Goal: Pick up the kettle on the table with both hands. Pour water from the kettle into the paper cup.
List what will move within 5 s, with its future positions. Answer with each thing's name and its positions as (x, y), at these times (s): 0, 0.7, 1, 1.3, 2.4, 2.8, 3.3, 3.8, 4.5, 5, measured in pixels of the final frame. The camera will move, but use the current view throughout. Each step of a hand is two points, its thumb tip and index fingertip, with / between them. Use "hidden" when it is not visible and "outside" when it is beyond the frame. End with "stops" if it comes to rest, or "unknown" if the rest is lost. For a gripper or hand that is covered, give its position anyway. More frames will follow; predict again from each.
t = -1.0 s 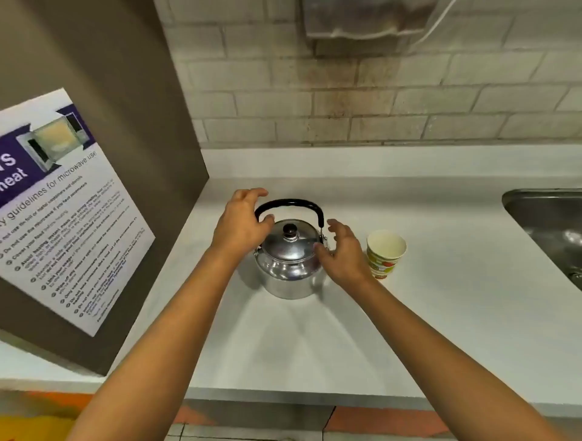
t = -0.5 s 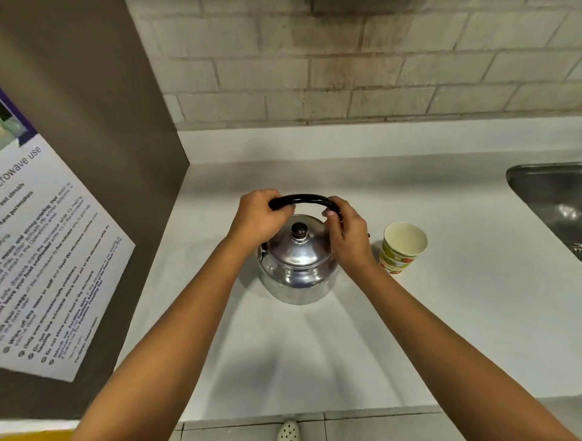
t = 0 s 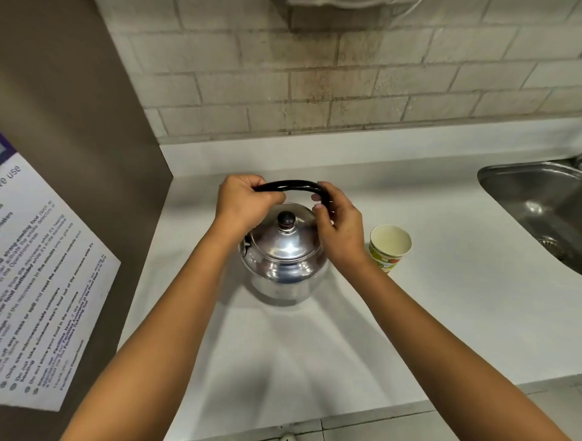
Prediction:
silver kettle with black handle: (286, 248) (305, 238) (316, 240) (320, 238) (328, 229) (332, 228) (332, 225) stops
left hand: (283, 198)/(274, 204) (307, 186)/(304, 193) (322, 187)/(320, 195) (332, 186)/(331, 190) (362, 176)/(358, 180) (364, 176)/(369, 181) (367, 174)/(374, 180) (368, 173)/(373, 178) (369, 170)/(364, 175) (372, 170)/(362, 173)
right hand: (319, 204)/(318, 182) (320, 264)/(344, 229) (329, 266)/(354, 233) (332, 265)/(355, 232) (333, 257)/(349, 229) (332, 254)/(348, 227) (331, 253)/(346, 227) stops

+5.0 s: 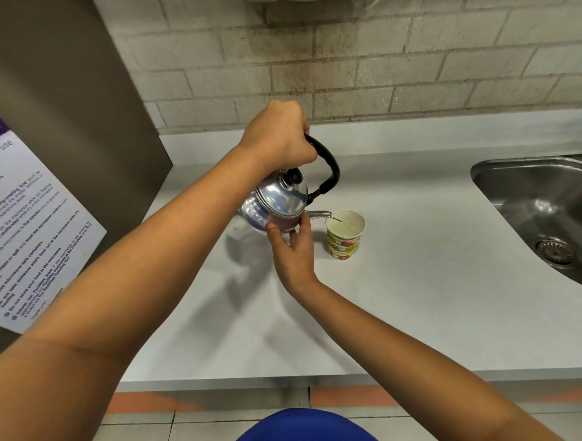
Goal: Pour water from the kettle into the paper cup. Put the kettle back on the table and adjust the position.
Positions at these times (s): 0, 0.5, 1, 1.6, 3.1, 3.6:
silver kettle with black handle: (274, 200) (274, 200) (262, 206) (251, 201) (236, 235) (236, 237)
left hand: (303, 150)/(297, 153) (301, 149)/(297, 152) (283, 152)/(281, 156) (251, 144)/(242, 144) (229, 193)/(222, 193) (228, 198)/(223, 196)
right hand: (269, 224)/(292, 203) (269, 224)/(292, 204) (265, 230)/(291, 207) (276, 134)/(284, 110) (240, 181)/(231, 177) (238, 186)/(231, 182)

